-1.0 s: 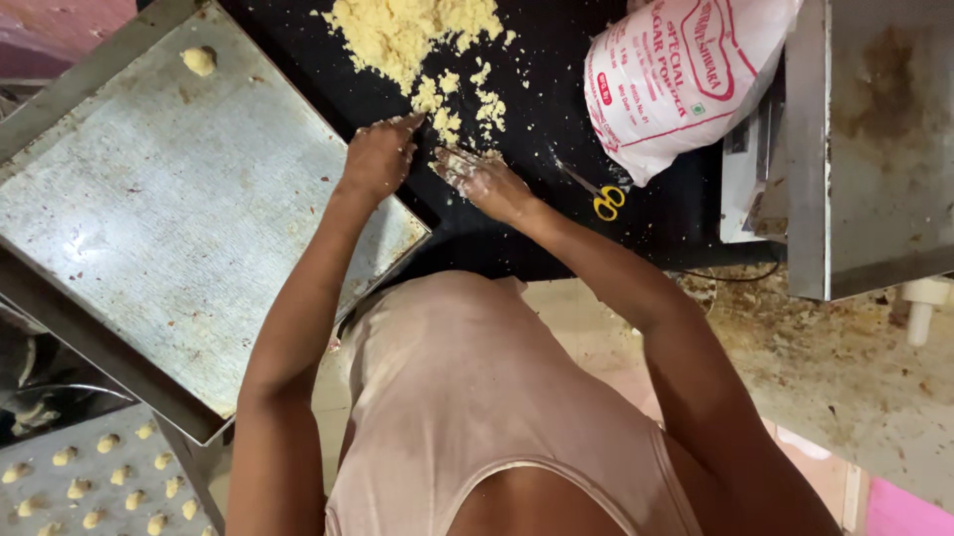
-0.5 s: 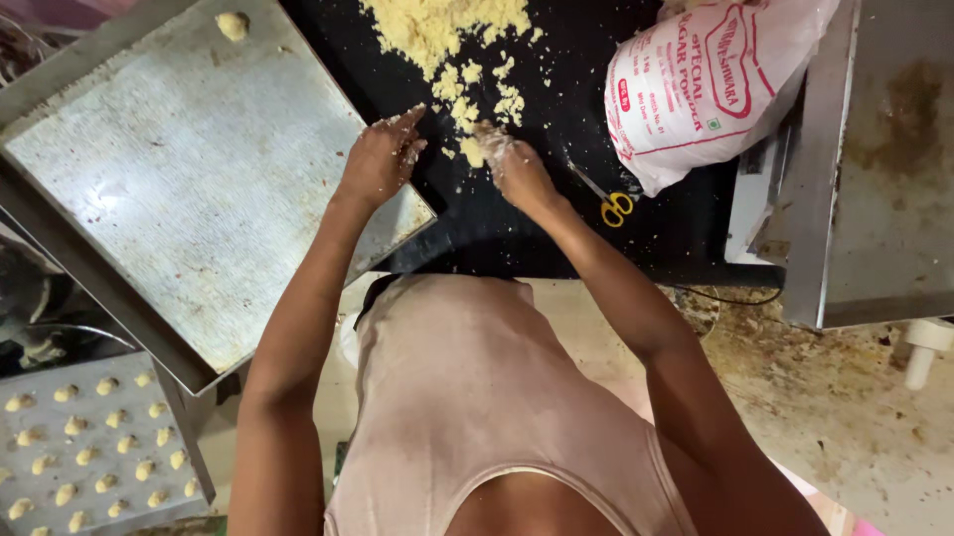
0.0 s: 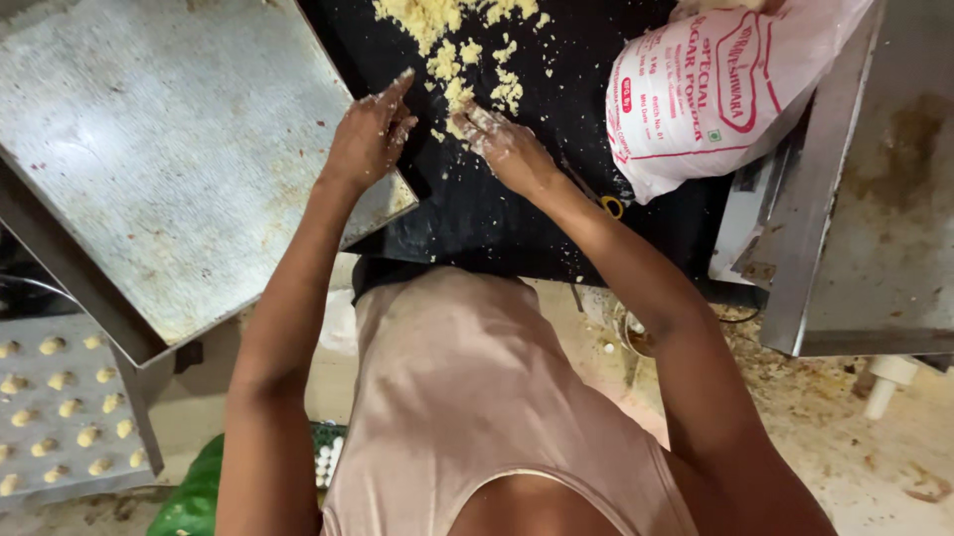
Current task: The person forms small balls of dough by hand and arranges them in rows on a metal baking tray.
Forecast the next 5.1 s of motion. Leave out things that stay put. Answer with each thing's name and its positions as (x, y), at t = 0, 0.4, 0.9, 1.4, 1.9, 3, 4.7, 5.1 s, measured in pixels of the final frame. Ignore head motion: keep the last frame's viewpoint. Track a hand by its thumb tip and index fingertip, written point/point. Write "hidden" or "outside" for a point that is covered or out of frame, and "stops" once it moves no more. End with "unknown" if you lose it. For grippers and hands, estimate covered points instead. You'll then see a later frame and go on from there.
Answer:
small yellow dough ball: (461, 124) (451, 129) (465, 130) (425, 93) (453, 109) (503, 167) outside (220, 24)
left hand: (410, 122)/(410, 71) (409, 122)/(400, 60) (411, 120)/(399, 55) (403, 109)/(380, 40) (403, 102)/(384, 34) (402, 118)/(395, 57) outside (259, 68)/(245, 33)
right hand: (478, 135)/(453, 115) (460, 143)/(440, 129) (466, 139)/(454, 127) (426, 107)/(425, 98) (441, 117)/(440, 109) (501, 180)/(486, 165) (421, 51)/(467, 15) outside

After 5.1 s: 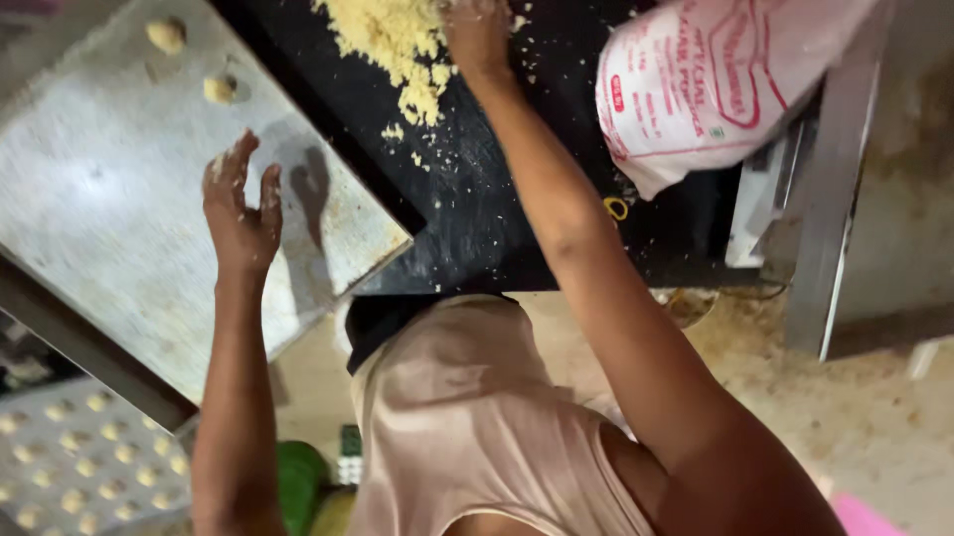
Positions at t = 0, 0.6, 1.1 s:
left hand: (272, 158)/(253, 128) (413, 168)/(406, 131) (408, 168)/(399, 128)
right hand: (446, 9)/(456, 5) (475, 96)/(468, 83) (463, 150)/(454, 136)

